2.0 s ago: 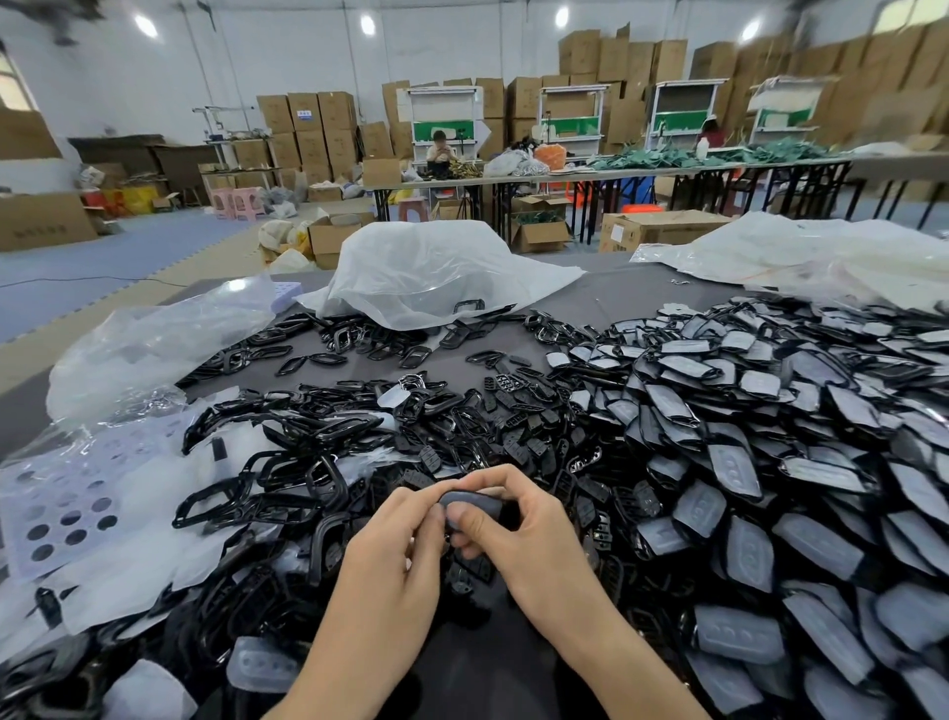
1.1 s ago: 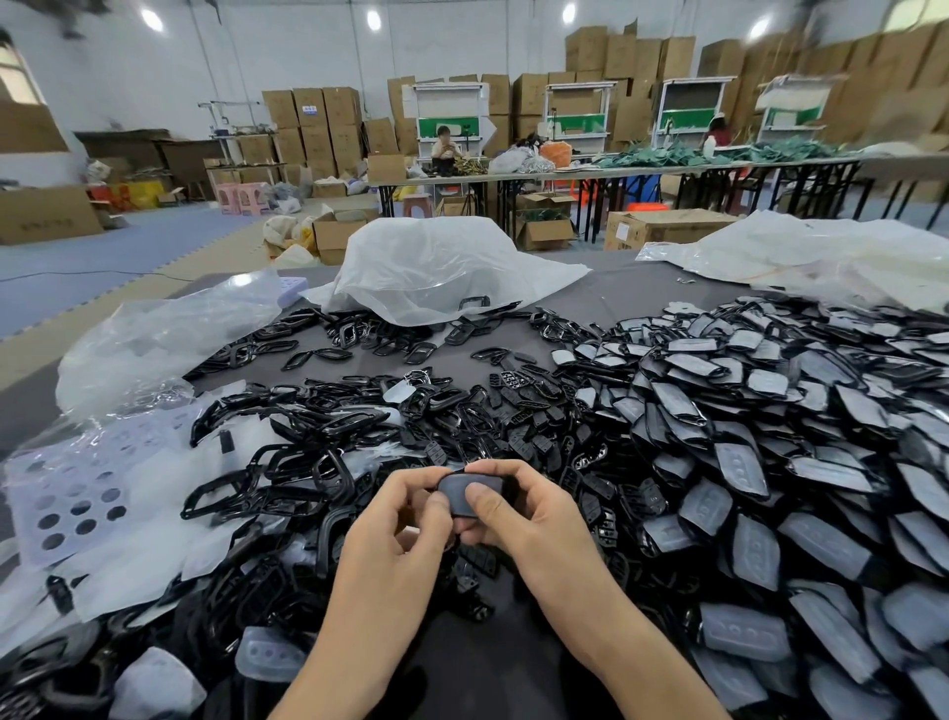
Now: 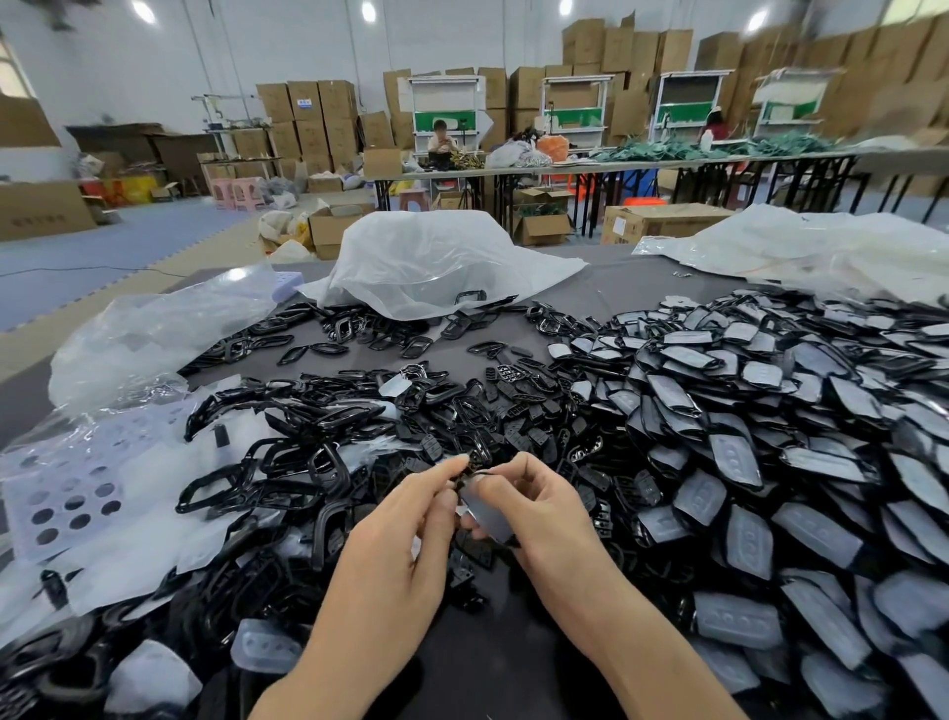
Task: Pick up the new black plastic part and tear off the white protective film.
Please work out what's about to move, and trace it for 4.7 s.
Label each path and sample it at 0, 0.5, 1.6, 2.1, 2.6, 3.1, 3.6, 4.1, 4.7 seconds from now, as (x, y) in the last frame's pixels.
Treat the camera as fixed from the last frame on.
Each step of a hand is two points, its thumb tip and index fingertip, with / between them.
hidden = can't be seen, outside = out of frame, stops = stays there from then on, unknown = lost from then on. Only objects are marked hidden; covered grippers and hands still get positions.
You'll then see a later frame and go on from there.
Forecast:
black key fob shell with translucent pad: (486, 508) (515, 486) hidden hidden hidden hidden hidden hidden hidden
black plastic key fob shell: hidden hidden hidden hidden hidden (537, 444) (497, 453) (480, 458) (440, 484)
left hand: (453, 492)/(477, 461) (471, 521)/(509, 498) (551, 605)/(551, 552) (429, 549)/(423, 522) (426, 509)/(437, 483) (414, 473)/(412, 437) (431, 476)/(420, 482) (419, 473)/(446, 451) (427, 480)/(423, 471)
right hand: (466, 482)/(483, 488) (501, 458)/(518, 465) (743, 306)/(827, 312) (475, 491)/(482, 457) (507, 448)/(519, 411) (515, 437)/(508, 429) (503, 454)/(504, 430) (493, 467)/(485, 445) (457, 485)/(445, 461)

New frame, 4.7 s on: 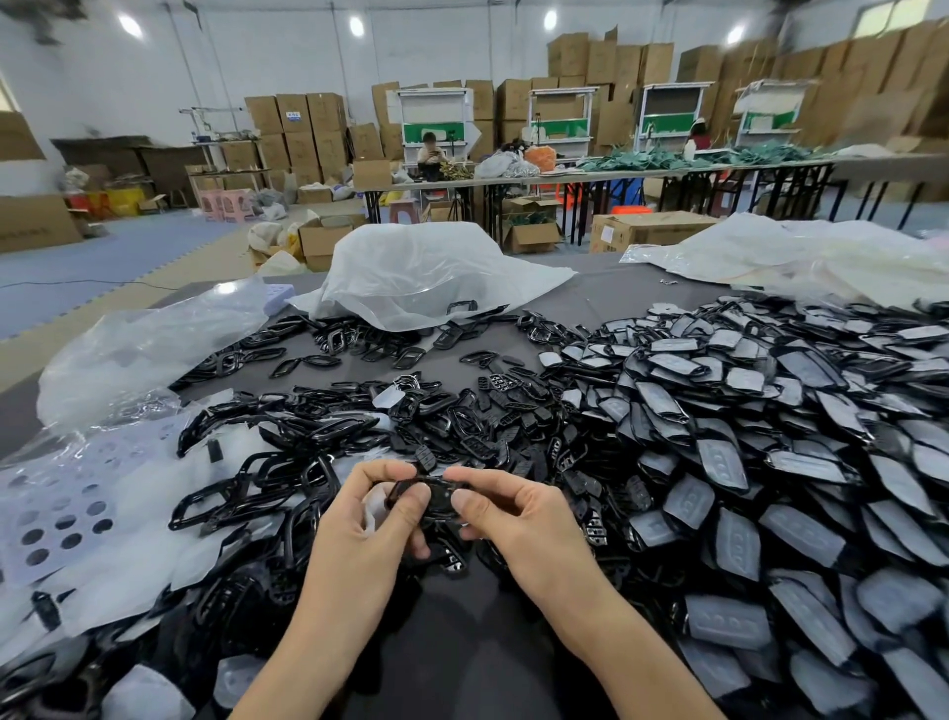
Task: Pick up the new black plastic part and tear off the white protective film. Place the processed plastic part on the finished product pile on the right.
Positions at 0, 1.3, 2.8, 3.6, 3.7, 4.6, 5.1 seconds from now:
black plastic key fob shell: (436, 494) (454, 486) (450, 484) (508, 450) (498, 456) (450, 492) (456, 490)
translucent white film pad: (377, 506) (440, 520) (443, 522) (468, 497) (478, 512) (448, 495) (452, 492)
left hand: (423, 490)/(418, 482) (421, 481)/(433, 479) (436, 494)/(443, 482) (455, 506)/(478, 492) (461, 508)/(488, 499) (432, 495)/(437, 482) (432, 494)/(444, 487)
right hand: (452, 494)/(440, 472) (454, 486)/(441, 469) (449, 481)/(444, 460) (501, 461)/(505, 440) (495, 464)/(494, 444) (452, 492)/(441, 477) (467, 479)/(444, 474)

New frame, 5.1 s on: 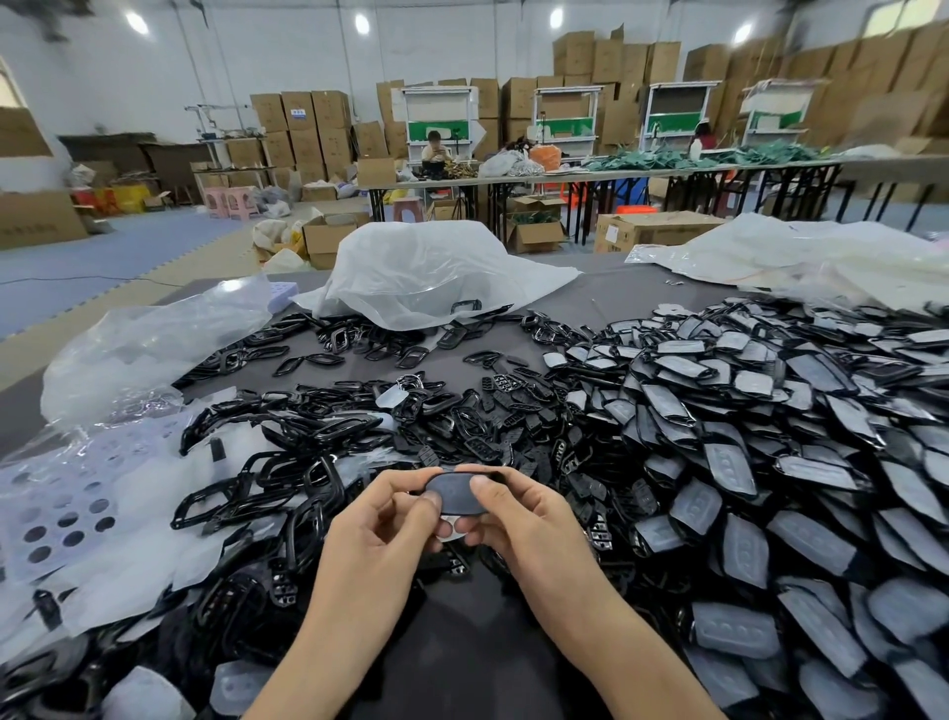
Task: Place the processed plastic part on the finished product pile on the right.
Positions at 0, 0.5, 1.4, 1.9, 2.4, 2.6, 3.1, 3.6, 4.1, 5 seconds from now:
black plastic key fob shell: (460, 493) (469, 519) (511, 497) (495, 510) (494, 501) (457, 505) (444, 499) (445, 499) (467, 477) hidden
translucent white film pad: (455, 494) (468, 522) (509, 499) (492, 512) (491, 503) (457, 508) (447, 498) (445, 501) (464, 476) hidden
left hand: (435, 497)/(447, 490) (446, 510)/(473, 485) (466, 532)/(504, 510) (447, 528)/(474, 501) (476, 549)/(516, 538) (446, 502)/(453, 484) (438, 493)/(448, 494) (426, 494)/(450, 484) (413, 488)/(442, 456) (440, 530)/(437, 507)
right hand: (470, 482)/(447, 476) (453, 504)/(464, 504) (498, 470)/(533, 487) (481, 484)/(510, 493) (482, 480)/(506, 491) (455, 497)/(451, 496) (453, 492)/(440, 485) (457, 492)/(446, 484) (483, 475)/(485, 469) (471, 423)/(481, 397)

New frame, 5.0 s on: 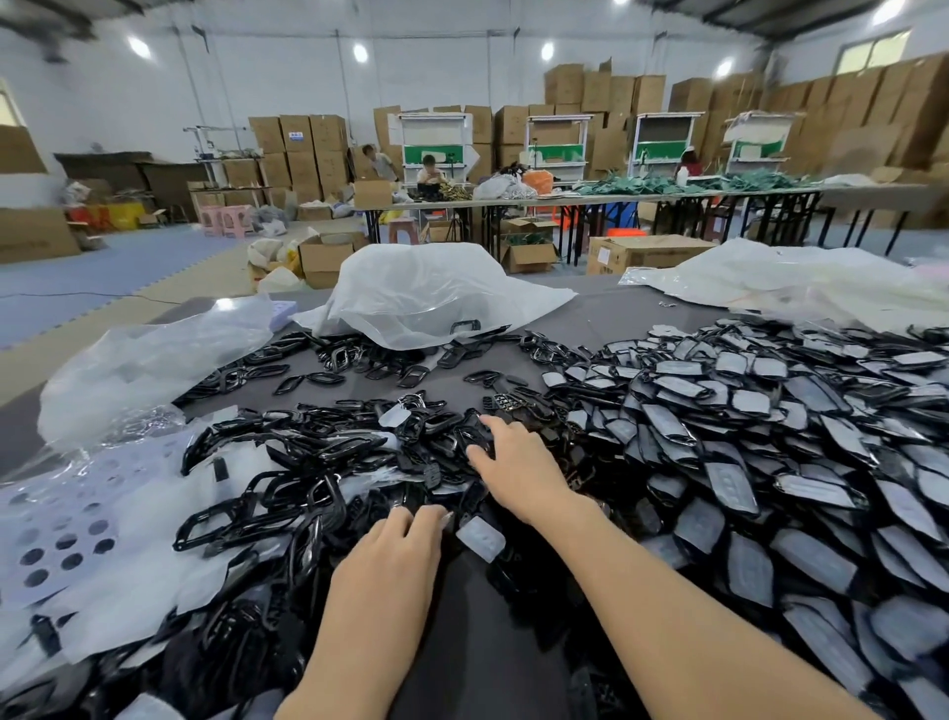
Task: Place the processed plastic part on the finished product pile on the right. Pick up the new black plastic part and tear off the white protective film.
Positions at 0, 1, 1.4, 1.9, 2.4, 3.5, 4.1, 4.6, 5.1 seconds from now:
black plastic key fob shell: hidden (510, 472) (511, 496) (498, 494) (480, 510) (510, 495) (509, 480) (472, 504) (496, 489)
black button insert: hidden hidden (455, 501) (464, 509) (472, 508) (505, 492) (505, 479) (469, 502) (493, 486)
translucent white film pad: hidden hidden hidden hidden hidden (415, 505) (433, 522) (448, 523) (466, 523)
left hand: (446, 552)/(443, 527) (447, 534)/(445, 528) (442, 511)/(454, 501) (460, 526)/(464, 510) (453, 527)/(461, 514) (441, 578)/(430, 530) (412, 501)/(427, 505) (441, 518)/(451, 497) (476, 525)/(480, 529)
right hand: (474, 443)/(484, 417) (512, 456)/(513, 468) (526, 481)/(518, 487) (506, 494)/(494, 488) (500, 497)/(492, 484) (522, 488)/(522, 486) (514, 481)/(519, 470) (481, 510)/(476, 499) (497, 494)/(492, 481)

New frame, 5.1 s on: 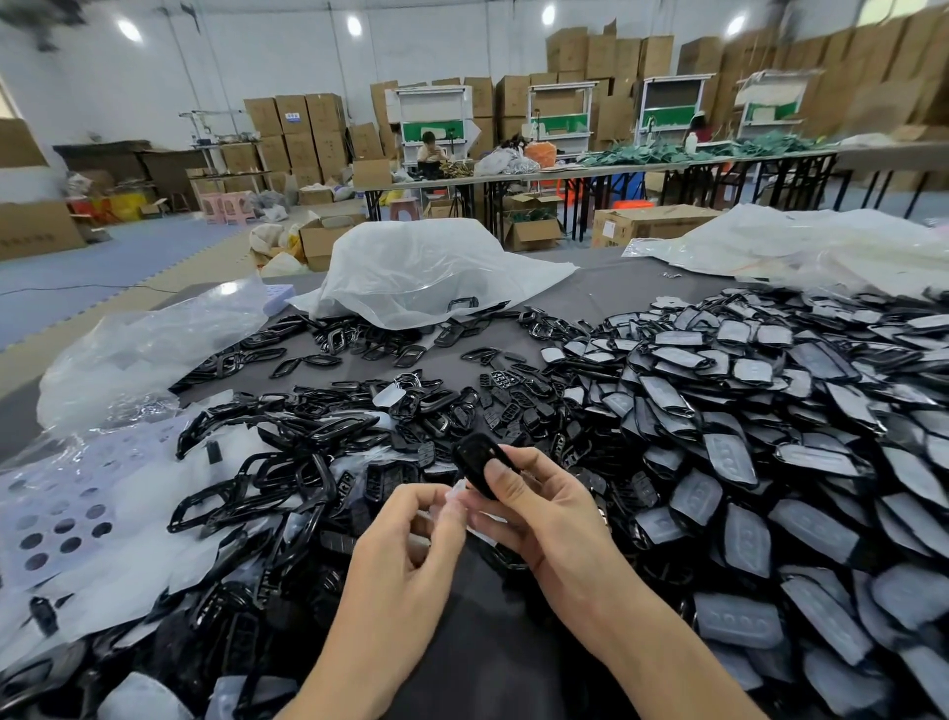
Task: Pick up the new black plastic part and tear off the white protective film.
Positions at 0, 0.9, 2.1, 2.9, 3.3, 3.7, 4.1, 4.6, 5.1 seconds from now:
black plastic key fob shell: (483, 463) (461, 491) (459, 491) (476, 515) (509, 510) (511, 500) (467, 507) (485, 465) hidden
translucent white film pad: (454, 499) (443, 496) (454, 493) (474, 518) (507, 513) (508, 502) (465, 507) (482, 465) hidden
left hand: (463, 500)/(469, 505) (438, 489)/(437, 489) (426, 493)/(445, 493) (453, 510)/(482, 493) (469, 533)/(500, 507) (487, 559)/(528, 528) (442, 499)/(456, 501) (422, 492)/(440, 462) (517, 584)/(496, 524)
right hand: (484, 468)/(480, 456) (460, 495)/(461, 483) (462, 487)/(453, 474) (464, 504)/(468, 504) (483, 486)/(518, 500) (490, 478)/(533, 491) (459, 496)/(453, 494) (499, 465)/(482, 442) (562, 396)/(582, 355)

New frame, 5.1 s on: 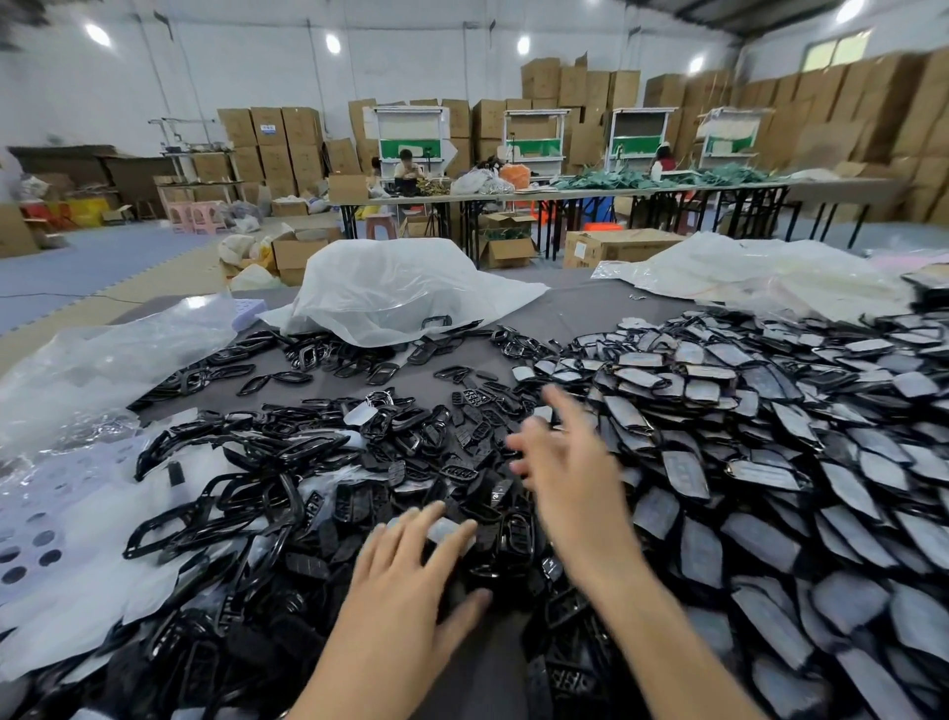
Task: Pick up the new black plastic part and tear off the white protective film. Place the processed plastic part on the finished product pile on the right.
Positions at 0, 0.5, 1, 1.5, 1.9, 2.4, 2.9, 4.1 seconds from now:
black button insert: hidden hidden hidden hidden hidden hidden (365, 491) (412, 496)
left hand: (483, 603)/(464, 542) (412, 537)/(404, 544) (401, 525)/(399, 528) (399, 520)/(397, 511) (402, 513)/(414, 477) (379, 509)/(389, 485) (350, 491)/(373, 476) (396, 507)/(401, 504)
right hand: (527, 417)/(548, 376) (428, 533)/(427, 508) (425, 535)/(421, 493) (429, 504)/(427, 465) (409, 542)/(406, 523) (425, 531)/(425, 520) (402, 429)/(419, 405) (489, 460)/(488, 430)

